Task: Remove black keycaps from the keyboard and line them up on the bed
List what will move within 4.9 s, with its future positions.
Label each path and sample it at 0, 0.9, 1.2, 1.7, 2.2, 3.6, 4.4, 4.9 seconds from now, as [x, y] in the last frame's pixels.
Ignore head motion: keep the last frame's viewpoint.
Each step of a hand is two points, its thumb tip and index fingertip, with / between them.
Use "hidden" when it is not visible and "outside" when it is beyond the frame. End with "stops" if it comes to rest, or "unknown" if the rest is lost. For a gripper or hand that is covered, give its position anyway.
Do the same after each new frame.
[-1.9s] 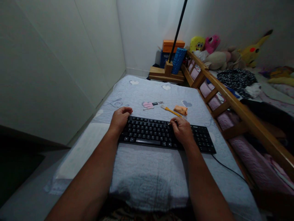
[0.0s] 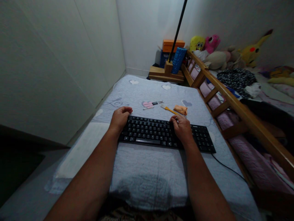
right hand: [172, 119]/[170, 121] [174, 121]/[172, 124] [174, 120]/[172, 123] [176, 119]/[173, 122] [174, 120]/[172, 122] [178, 120]/[175, 123] [178, 120]/[176, 123] [175, 121]/[173, 124]

